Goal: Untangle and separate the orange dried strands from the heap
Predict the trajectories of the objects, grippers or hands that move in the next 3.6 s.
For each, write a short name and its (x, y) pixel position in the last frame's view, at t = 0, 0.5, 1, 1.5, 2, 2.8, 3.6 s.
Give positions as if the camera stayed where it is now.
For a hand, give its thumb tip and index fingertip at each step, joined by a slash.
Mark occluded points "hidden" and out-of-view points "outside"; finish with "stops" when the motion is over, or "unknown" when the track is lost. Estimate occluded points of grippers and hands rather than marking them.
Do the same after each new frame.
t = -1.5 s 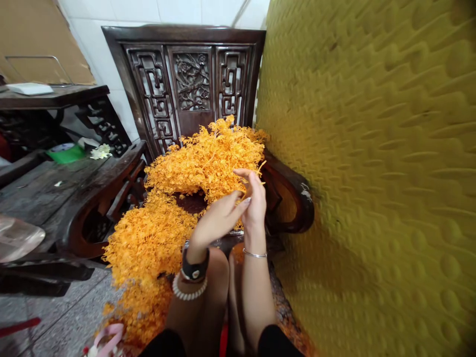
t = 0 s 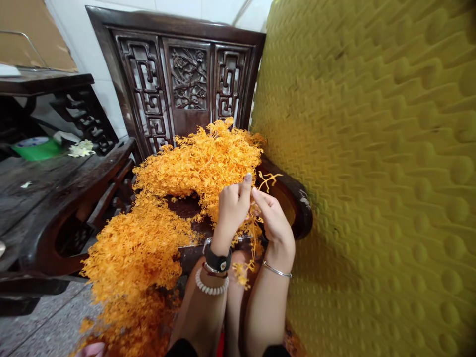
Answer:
orange branching strand: (253, 223) (242, 224) (257, 204) (256, 206) (254, 200) (259, 210) (266, 209)
left hand: (252, 177)/(246, 204) (250, 173)/(235, 195) (240, 176)/(241, 188) (272, 202)/(270, 197) (259, 202)/(261, 198) (253, 177)/(253, 202) (290, 222)/(271, 216)
right hand: (252, 190)/(249, 205) (256, 183)/(262, 203) (277, 179)/(266, 190) (276, 180)/(263, 176) (261, 182)/(253, 182) (262, 179)/(257, 205) (300, 186)/(281, 197)

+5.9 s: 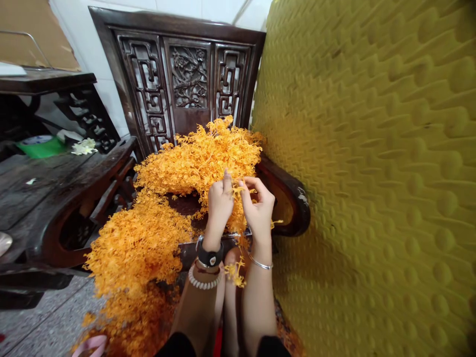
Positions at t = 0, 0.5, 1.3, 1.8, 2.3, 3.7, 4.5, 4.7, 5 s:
orange branching strand: (239, 223) (238, 224) (241, 218) (244, 219) (251, 206) (255, 221) (253, 223) (251, 226) (244, 228)
left hand: (230, 175)/(232, 193) (241, 176)/(233, 192) (246, 173)/(238, 194) (239, 172)/(244, 181) (264, 184)/(256, 194) (264, 180)/(257, 205) (158, 190)/(177, 215) (120, 217)/(134, 217) (130, 214)/(133, 213)
right hand: (242, 185)/(239, 183) (243, 185)/(249, 197) (250, 182)/(253, 201) (282, 177)/(271, 194) (276, 178)/(268, 193) (291, 180)/(275, 197) (310, 183)/(298, 200) (310, 181)/(294, 200) (301, 179)/(284, 199)

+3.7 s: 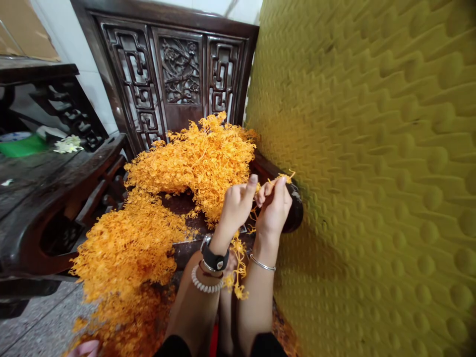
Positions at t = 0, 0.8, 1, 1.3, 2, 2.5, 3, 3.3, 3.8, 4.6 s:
orange branching strand: (249, 218) (247, 221) (246, 224) (238, 226) (241, 226) (225, 245) (242, 239) (239, 230) (233, 221) (234, 220)
left hand: (258, 177)/(252, 203) (146, 189)/(169, 215) (106, 218)/(123, 218) (120, 214)/(123, 213) (126, 217)/(115, 213) (198, 192)/(203, 186) (263, 161)/(266, 179) (239, 165)/(238, 184) (237, 174)/(231, 195) (247, 183)/(239, 208)
right hand: (285, 176)/(269, 194) (304, 179)/(292, 196) (303, 178)/(288, 196) (295, 175)/(278, 196) (269, 174)/(259, 195) (210, 196)/(221, 216) (243, 189)/(254, 211) (240, 189)/(243, 186) (238, 183)/(244, 198) (252, 183)/(255, 200)

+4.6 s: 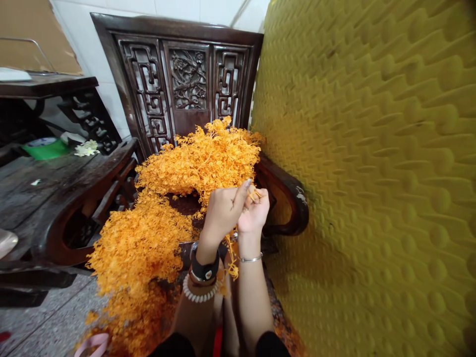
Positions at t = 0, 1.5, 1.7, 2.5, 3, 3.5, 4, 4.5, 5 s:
orange branching strand: (238, 220) (245, 225) (248, 226) (253, 218) (274, 212) (277, 223) (216, 223) (180, 227) (190, 223)
left hand: (250, 185)/(242, 209) (132, 220)/(135, 220) (132, 226)/(128, 218) (172, 222)/(164, 204) (261, 200)/(255, 203) (241, 176)/(255, 180) (204, 175)/(207, 185) (73, 223)/(107, 228) (195, 207)/(206, 214)
right hand: (256, 185)/(259, 202) (298, 179)/(281, 192) (305, 181)/(288, 196) (309, 187)/(305, 187) (338, 197)/(342, 193) (319, 202)/(298, 217) (331, 294)/(288, 251) (205, 221)/(204, 221) (227, 204)/(213, 194)

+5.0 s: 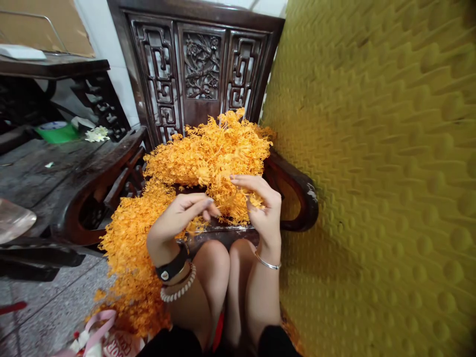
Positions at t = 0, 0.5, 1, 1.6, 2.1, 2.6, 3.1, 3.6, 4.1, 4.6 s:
orange branching strand: (205, 212) (212, 198) (232, 196) (226, 186) (227, 191) (233, 203) (240, 203) (240, 203) (235, 200) (254, 214)
left hand: (211, 197)/(220, 204) (229, 184)/(236, 185) (245, 211)/(245, 179) (221, 173)/(224, 169) (229, 176)/(216, 197) (227, 171)/(221, 190) (219, 173)/(226, 169) (239, 184)/(234, 205) (236, 173)/(236, 192) (202, 170)/(206, 174)
right hand: (243, 195)/(231, 185) (234, 222)/(230, 198) (243, 180)/(244, 189) (238, 174)/(230, 187) (228, 184)/(239, 201) (239, 192)/(247, 207) (244, 188)/(250, 202) (242, 183)/(250, 203) (238, 185)/(250, 206) (254, 191)/(252, 208)

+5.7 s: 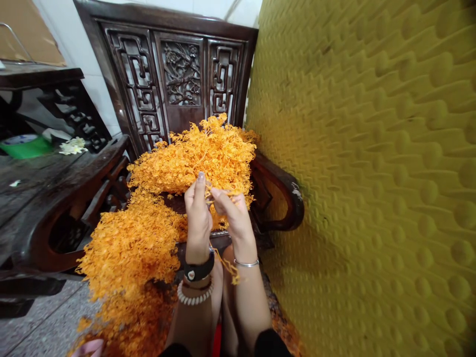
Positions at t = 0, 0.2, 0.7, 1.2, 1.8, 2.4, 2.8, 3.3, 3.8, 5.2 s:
orange branching strand: (217, 206) (220, 209) (222, 214) (221, 220) (226, 226) (231, 207) (225, 207) (222, 216) (222, 220) (227, 203)
left hand: (204, 174)/(205, 194) (207, 173)/(209, 190) (225, 178)/(217, 201) (209, 189)/(203, 209) (197, 184)/(200, 208) (236, 185)/(235, 199) (226, 182)/(218, 194) (204, 177)/(204, 200) (162, 184)/(186, 211) (229, 188)/(230, 196)
right hand: (214, 189)/(226, 207) (220, 189)/(230, 205) (224, 180)/(232, 201) (234, 192)/(240, 213) (241, 178)/(238, 203) (253, 178)/(232, 180) (230, 196)/(213, 168) (213, 192)/(223, 207) (252, 183)/(247, 206) (235, 183)/(230, 186)

